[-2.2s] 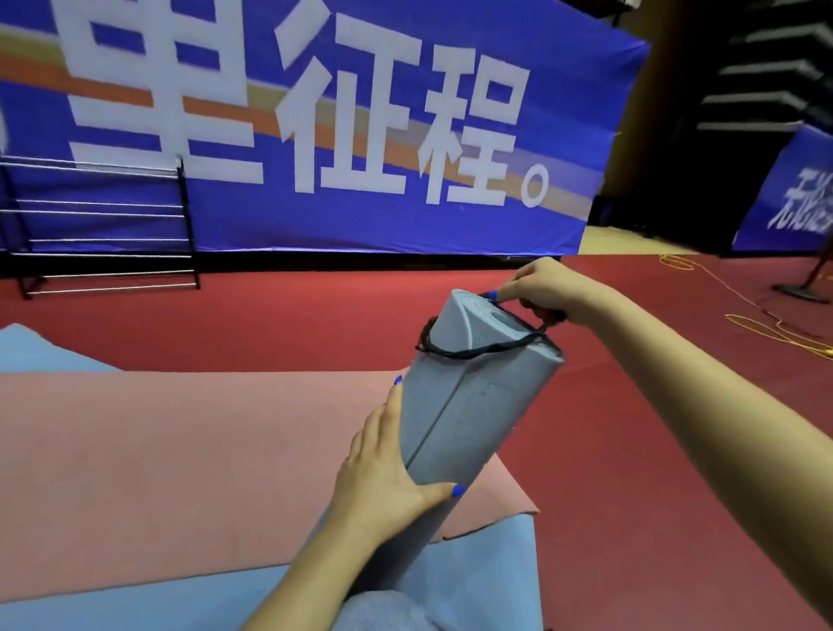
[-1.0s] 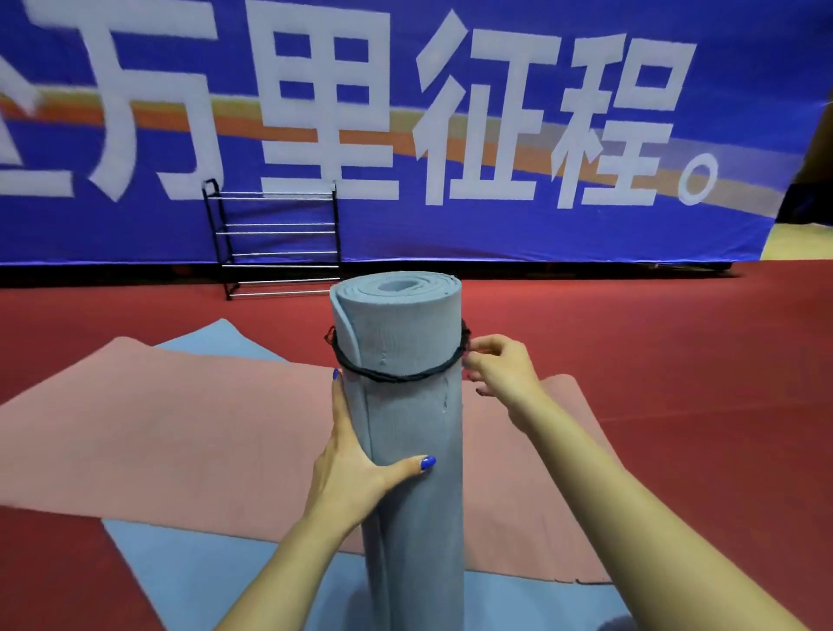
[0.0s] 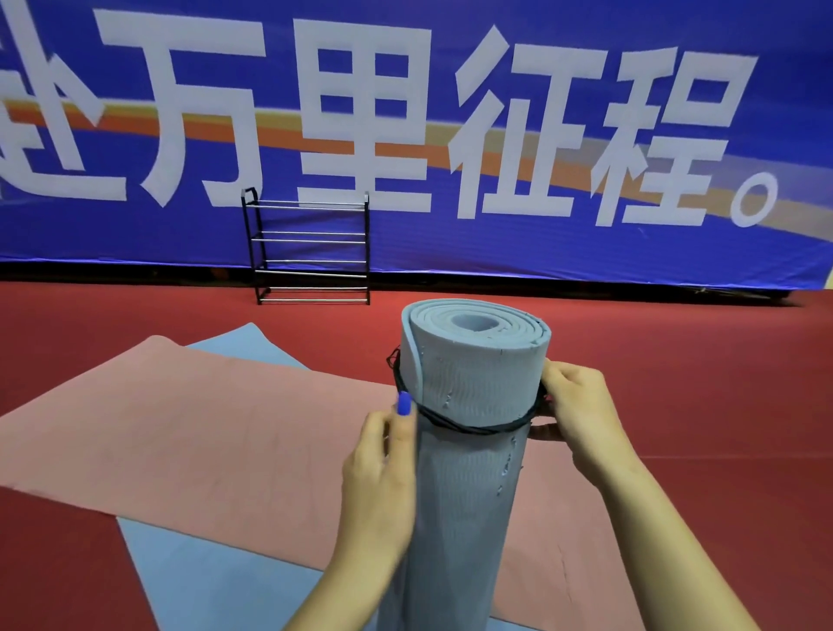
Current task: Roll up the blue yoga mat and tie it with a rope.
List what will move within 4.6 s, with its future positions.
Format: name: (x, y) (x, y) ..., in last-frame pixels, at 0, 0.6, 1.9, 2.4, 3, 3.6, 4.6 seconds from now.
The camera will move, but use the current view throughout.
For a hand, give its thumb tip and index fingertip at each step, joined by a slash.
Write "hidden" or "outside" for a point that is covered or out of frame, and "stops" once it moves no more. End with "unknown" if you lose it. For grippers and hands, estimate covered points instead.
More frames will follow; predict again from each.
rolled blue yoga mat: (458, 481) (445, 529) (445, 529) (445, 529) (450, 544) (626, 588) outside
black rope loop: (469, 428) (449, 468) (423, 602) (441, 630) (441, 630) (512, 622) outside
left hand: (407, 400)/(422, 418) (366, 410)/(361, 422) (341, 583)/(338, 593) (348, 519)/(341, 529) (390, 496)/(402, 497) (456, 484)/(475, 477) outside
right hand: (530, 359)/(531, 399) (506, 387)/(510, 411) (490, 557)/(499, 576) (498, 523)/(497, 536) (505, 355)/(467, 336) (605, 481)/(645, 404) unknown

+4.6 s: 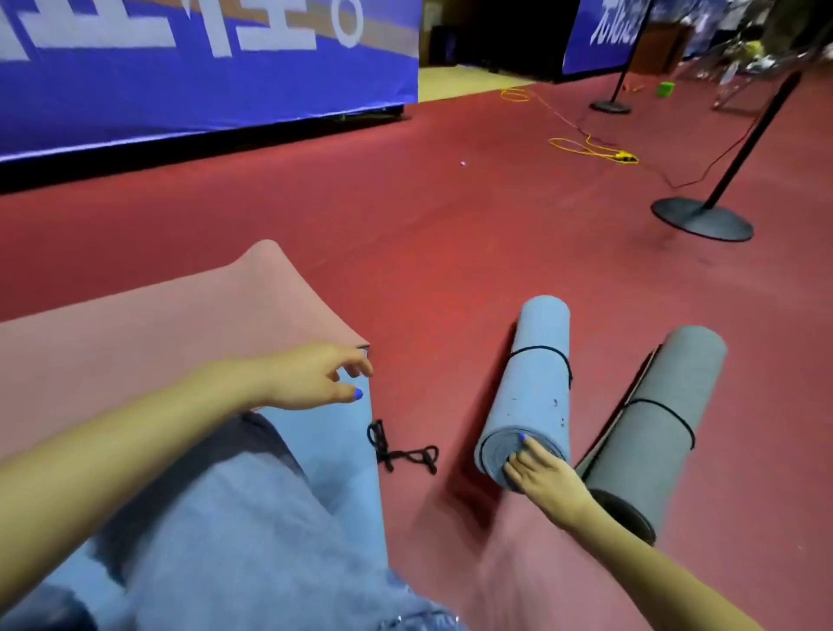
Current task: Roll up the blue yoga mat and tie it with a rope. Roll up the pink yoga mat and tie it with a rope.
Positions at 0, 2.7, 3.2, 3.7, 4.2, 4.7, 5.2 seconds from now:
rolled blue yoga mat: (531, 388) (615, 385) (577, 375) (541, 365) (541, 365) hidden hidden
black rope loop: (541, 349) (622, 359) (582, 350) (542, 341) (542, 341) hidden hidden
left hand: (363, 389)/(375, 374) (420, 328)/(429, 330) (400, 338)/(409, 337) (250, 301)/(253, 296) (30, 411)/(51, 405) (34, 399)/(49, 390) (5, 434)/(20, 429)
right hand: (533, 464)/(527, 465) (562, 423)/(570, 435) unknown

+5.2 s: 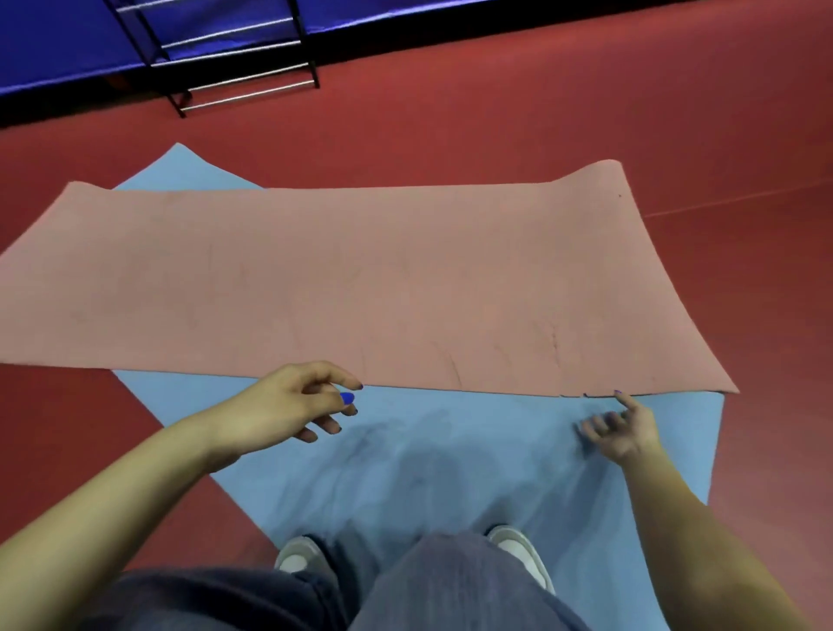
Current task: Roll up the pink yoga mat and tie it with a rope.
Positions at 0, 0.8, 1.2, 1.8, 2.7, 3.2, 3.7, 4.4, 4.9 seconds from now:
pink yoga mat: (351, 284) (322, 272) (184, 270) (114, 354) (92, 350) (141, 361) (107, 354) (94, 190) (183, 309)
left hand: (353, 394)/(364, 392) (380, 378)/(395, 370) (59, 318)/(140, 371) (160, 463)/(170, 428) outside outside (25, 499)/(41, 488) (185, 379)/(199, 357) (207, 449)/(203, 447)
right hand: (603, 394)/(622, 414) (543, 263)/(560, 272) (325, 396)/(313, 385) (346, 484)/(331, 477) (313, 443)/(294, 421) (359, 396)/(405, 409) (346, 342)/(342, 338) (362, 124)/(418, 75) (394, 393)/(430, 361)

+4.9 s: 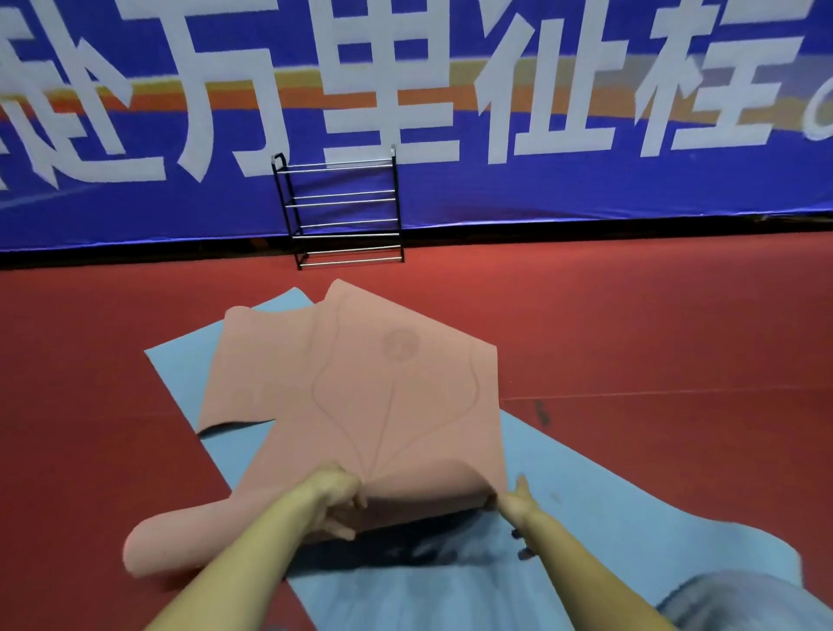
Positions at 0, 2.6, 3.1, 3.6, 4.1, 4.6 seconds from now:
pink yoga mat: (377, 397) hidden hidden hidden (409, 382) (411, 386)

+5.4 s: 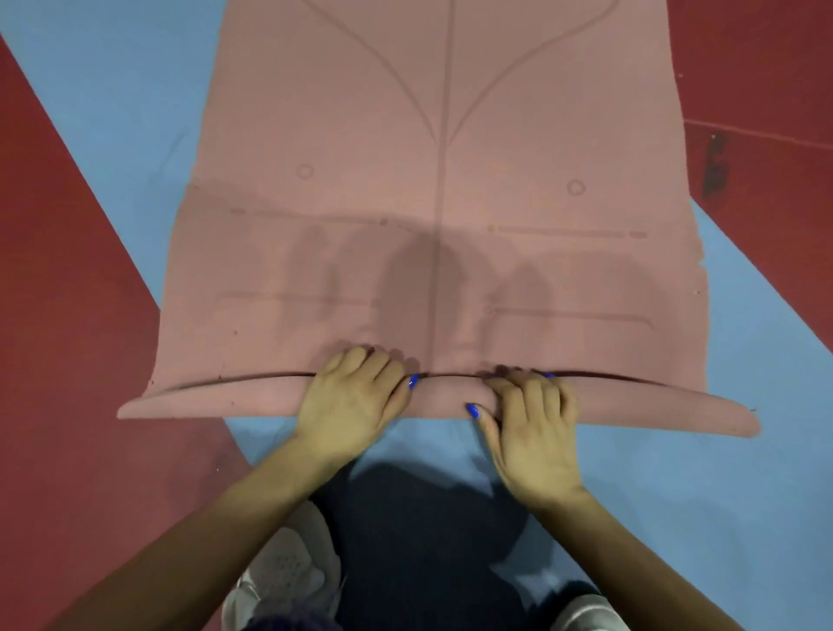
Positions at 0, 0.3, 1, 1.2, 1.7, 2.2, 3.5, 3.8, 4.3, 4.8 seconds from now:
pink yoga mat: (440, 195) (440, 215) (439, 227) (438, 233) (440, 223) (442, 211) (442, 230) (440, 229) (438, 240) (439, 247)
left hand: (405, 371)/(397, 365) (401, 394)/(399, 394) (408, 399)/(401, 399) (407, 397)/(401, 399) (420, 392)/(402, 401) (414, 387)/(395, 386) (447, 396)/(440, 316) (447, 392)/(441, 315) (437, 376)/(433, 321) (439, 375)/(429, 314)
right hand: (477, 391)/(496, 371) (479, 424)/(487, 396) (451, 429)/(462, 408) (455, 428)/(457, 410) (452, 423)/(450, 420) (458, 421)/(467, 416) (501, 406)/(510, 415) (498, 387)/(511, 392) (494, 386)/(515, 386) (542, 411)/(565, 417)

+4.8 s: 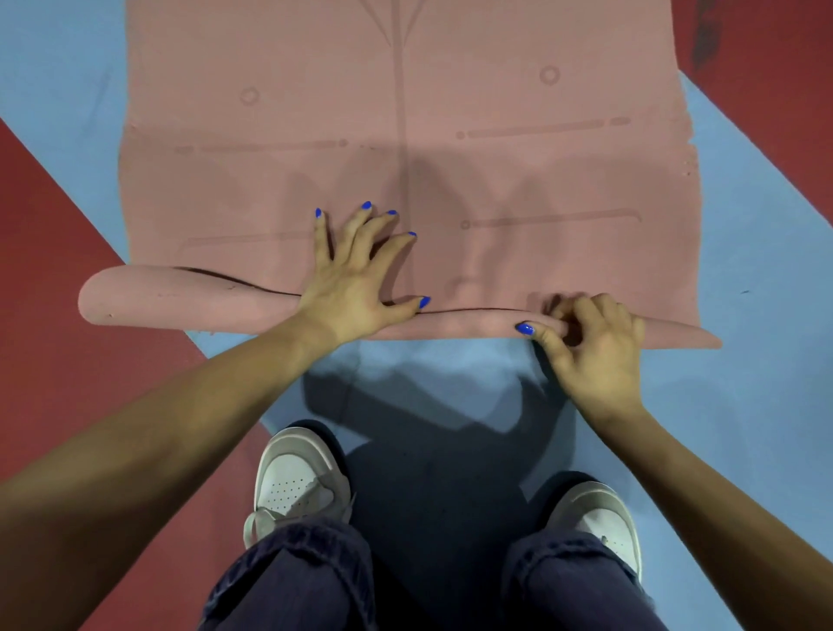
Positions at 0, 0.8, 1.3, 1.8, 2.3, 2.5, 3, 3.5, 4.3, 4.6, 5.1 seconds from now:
pink yoga mat: (404, 159) (403, 168) (405, 174) (406, 177) (407, 180) stops
left hand: (422, 298)/(405, 237) (426, 322)/(431, 296) (485, 337)/(467, 300) (485, 324)/(461, 324) (477, 312)/(464, 276) (482, 306)/(477, 249) (486, 296)/(474, 225) (514, 306)/(470, 219) (515, 308)/(468, 219) (514, 305)/(468, 218) (512, 302)/(468, 218)
right hand: (527, 318)/(553, 322) (541, 292)/(559, 299) (495, 314)/(519, 306) (505, 325)/(507, 322) (496, 312)/(540, 310) (519, 308)/(541, 317) (550, 311)/(566, 312) (552, 314)/(611, 295) (578, 334)/(598, 334) (599, 303)/(611, 297) (557, 333)/(601, 321)

